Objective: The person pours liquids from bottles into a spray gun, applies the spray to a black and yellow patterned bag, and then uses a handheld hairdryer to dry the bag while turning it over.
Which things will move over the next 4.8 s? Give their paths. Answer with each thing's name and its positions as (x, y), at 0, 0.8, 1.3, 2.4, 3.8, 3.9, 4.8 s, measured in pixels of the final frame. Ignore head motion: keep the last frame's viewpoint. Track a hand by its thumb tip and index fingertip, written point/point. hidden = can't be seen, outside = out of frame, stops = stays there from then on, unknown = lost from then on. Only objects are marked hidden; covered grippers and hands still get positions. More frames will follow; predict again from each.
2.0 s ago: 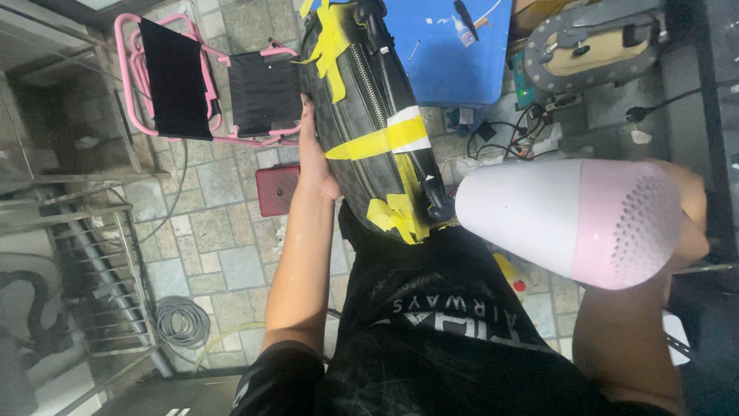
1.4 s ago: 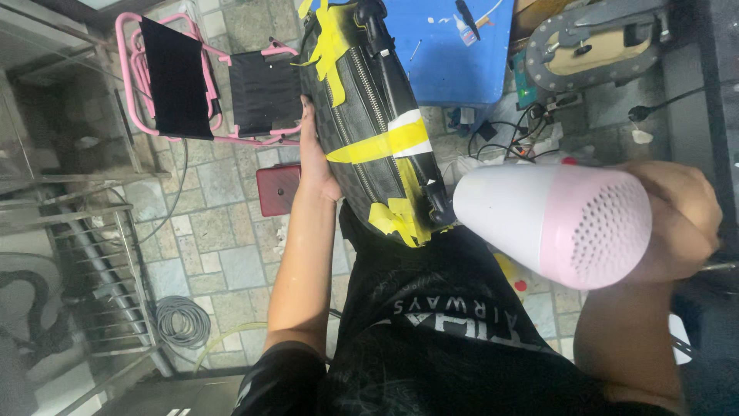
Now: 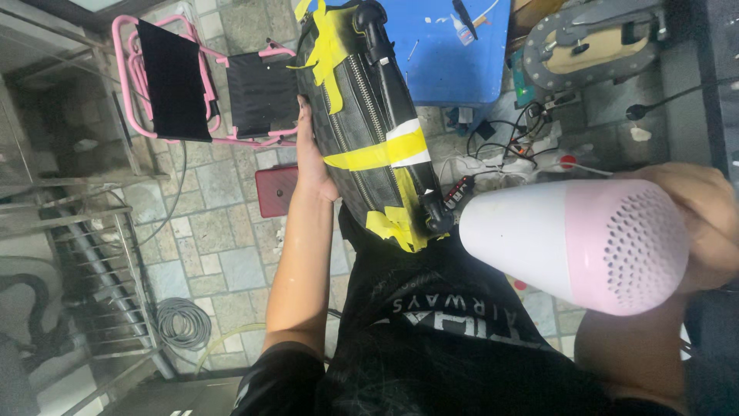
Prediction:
black checkered bag with yellow tape: (369, 127) (365, 123) (363, 125) (355, 140) (317, 165) (321, 165) (329, 148)
white and pink hair dryer: (577, 243) (574, 229) (567, 221) (558, 242) (601, 289) (603, 286) (600, 258)
left hand: (301, 103)/(332, 88) (293, 108)/(317, 88) (292, 112)/(315, 92) (289, 122)/(317, 99) (314, 133)/(337, 111) (316, 134)/(338, 112) (295, 136)/(331, 115)
right hand: (581, 242)/(628, 195) (572, 207)/(633, 179) (566, 205)/(613, 177) (572, 206)/(597, 189) (579, 217)/(604, 198) (580, 217)/(607, 197) (583, 218)/(614, 193)

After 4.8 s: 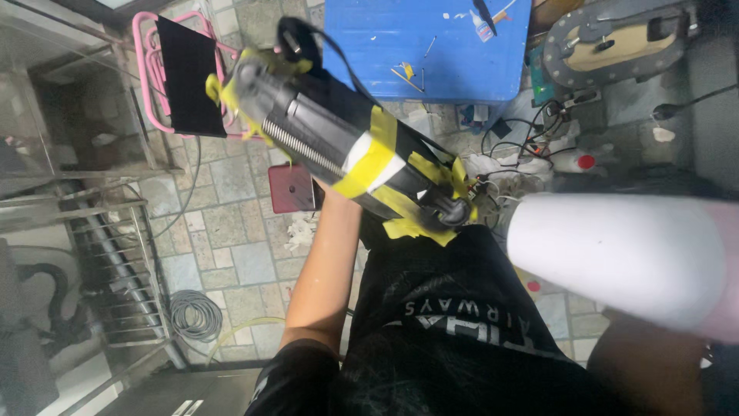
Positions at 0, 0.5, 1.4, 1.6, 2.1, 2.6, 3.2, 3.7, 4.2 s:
black checkered bag with yellow tape: (346, 144) (400, 145) hidden hidden (326, 122) (296, 122) (301, 117) (314, 116) (321, 116)
white and pink hair dryer: (629, 260) (614, 240) (595, 224) (593, 229) (594, 199) (585, 195) (589, 204) (590, 194) (590, 185)
left hand: (313, 132)/(349, 112) (349, 110)/(375, 100) unknown
right hand: (611, 218)/(646, 193) (612, 209)/(650, 179) (572, 273)/(592, 238) (558, 266)/(574, 234) (539, 252)/(543, 226) (547, 252)/(550, 232) (540, 252)/(541, 223) (537, 237)/(534, 216) (539, 234)/(538, 218)

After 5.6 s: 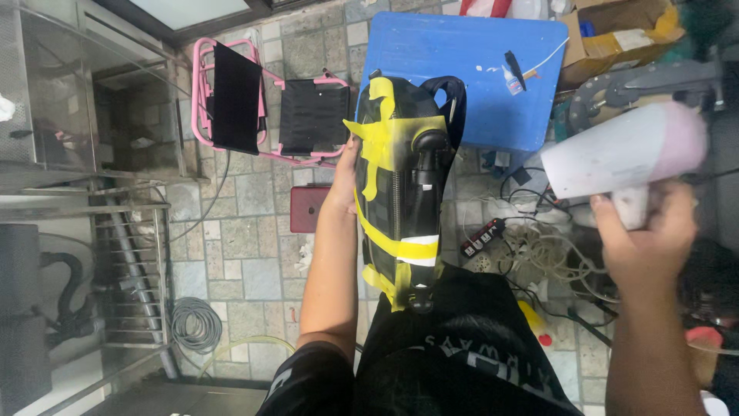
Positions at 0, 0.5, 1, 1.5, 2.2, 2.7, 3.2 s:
black checkered bag with yellow tape: (401, 194) (402, 139) (363, 100) (349, 112) (343, 131) (336, 129) (370, 138)
white and pink hair dryer: (626, 153) (498, 241) (470, 253) (439, 260) (434, 259) (440, 265) (440, 265)
left hand: (355, 137)/(374, 122) (344, 106)/(379, 97) (296, 91)/(336, 71) (288, 88)/(325, 77) (325, 97)/(354, 92) (353, 117)/(381, 115) (364, 126)/(393, 121)
right hand: (607, 197)/(638, 178) (514, 271)/(523, 247) (471, 251)/(475, 231) (452, 262)/(446, 247) (432, 265)/(436, 252) (495, 264)/(500, 259) outside

